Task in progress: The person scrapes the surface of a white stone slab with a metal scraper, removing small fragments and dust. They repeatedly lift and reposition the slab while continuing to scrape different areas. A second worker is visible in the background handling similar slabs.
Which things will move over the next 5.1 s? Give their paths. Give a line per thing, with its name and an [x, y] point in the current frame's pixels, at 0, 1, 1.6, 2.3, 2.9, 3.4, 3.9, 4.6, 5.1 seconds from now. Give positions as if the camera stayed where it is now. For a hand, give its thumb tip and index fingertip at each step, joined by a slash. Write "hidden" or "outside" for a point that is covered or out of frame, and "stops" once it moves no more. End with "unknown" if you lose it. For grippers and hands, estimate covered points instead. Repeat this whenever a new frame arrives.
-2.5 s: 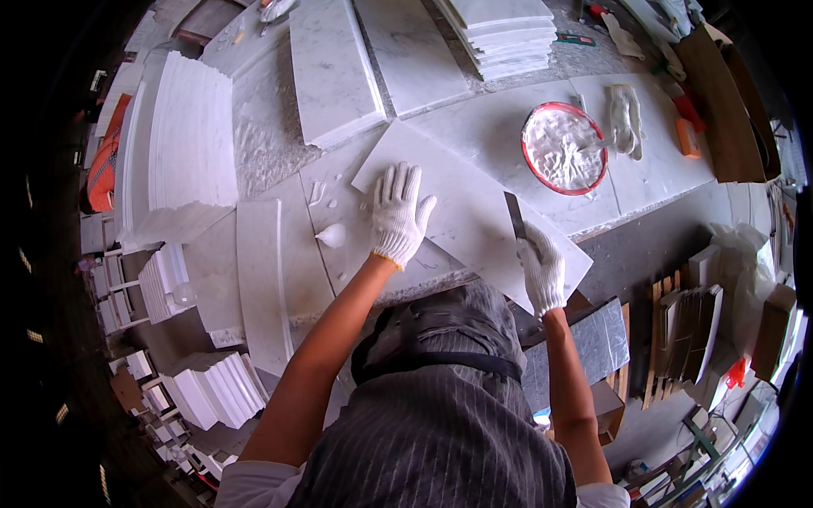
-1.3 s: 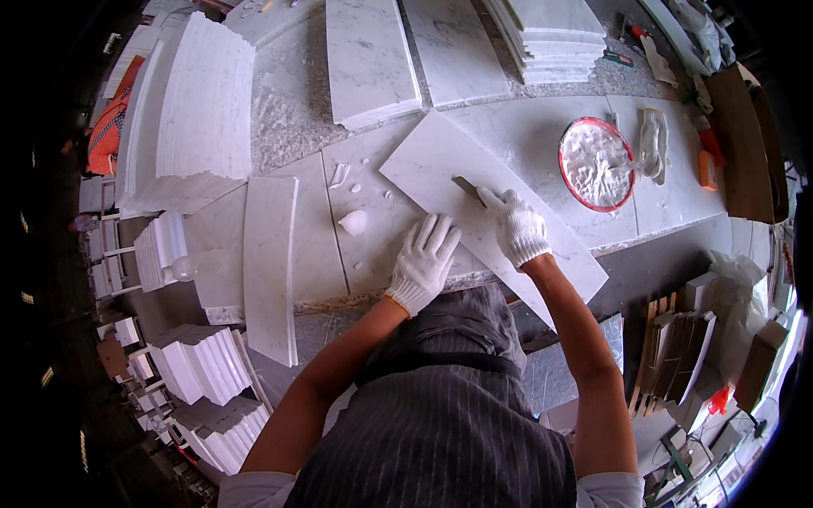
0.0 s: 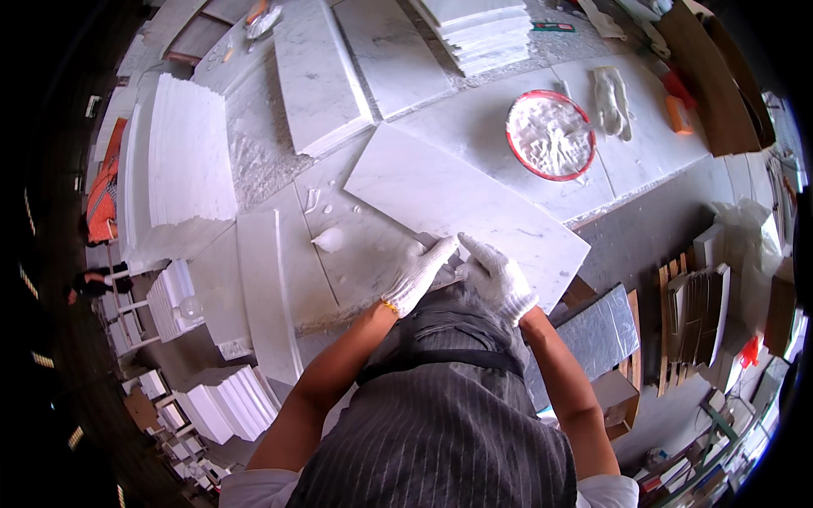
metal scraper blade: [457, 258] [578, 278] [576, 174] [554, 173] [553, 176] [559, 261] [537, 281] [567, 281] [538, 303]
left hand: [454, 245]/[456, 253] [465, 262]/[482, 232] [472, 260]/[483, 229] [473, 261]/[483, 229] [472, 260]/[483, 230] [472, 258]/[484, 229] [469, 258]/[482, 228] [413, 285]/[401, 269] [347, 235]/[326, 226]
right hand: [467, 267]/[465, 236] [570, 287]/[563, 286] [587, 205]/[587, 184] [572, 183]/[567, 175] [571, 190]/[567, 179] [576, 277]/[572, 267] [553, 297]/[555, 287] [557, 309]/[551, 296] [528, 329]/[544, 306]

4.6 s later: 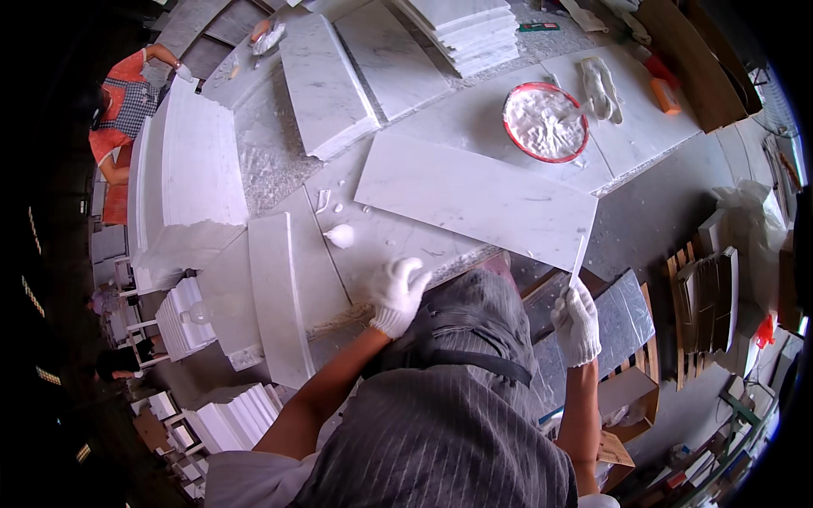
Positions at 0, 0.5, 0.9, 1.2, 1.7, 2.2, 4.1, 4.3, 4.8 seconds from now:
metal scraper blade: [578, 260] [552, 284] [544, 268] [535, 254] [533, 252] [551, 288] stops
small white squeeze bottle: [342, 236] [345, 231] [342, 234] [405, 263] [459, 272] [497, 254] [509, 250] stops
left hand: [427, 277]/[415, 261] [359, 235]/[338, 227] [350, 235]/[342, 231] [413, 266]/[404, 256] [464, 278]/[457, 262] [489, 260]/[493, 238] [497, 251]/[506, 241] [501, 249]/[504, 247] [501, 249]/[503, 248]
right hand: [572, 288]/[564, 277] [545, 311]/[558, 287] [542, 288]/[553, 271] [536, 276]/[540, 256] [534, 277]/[540, 258] [544, 310]/[556, 294] stops

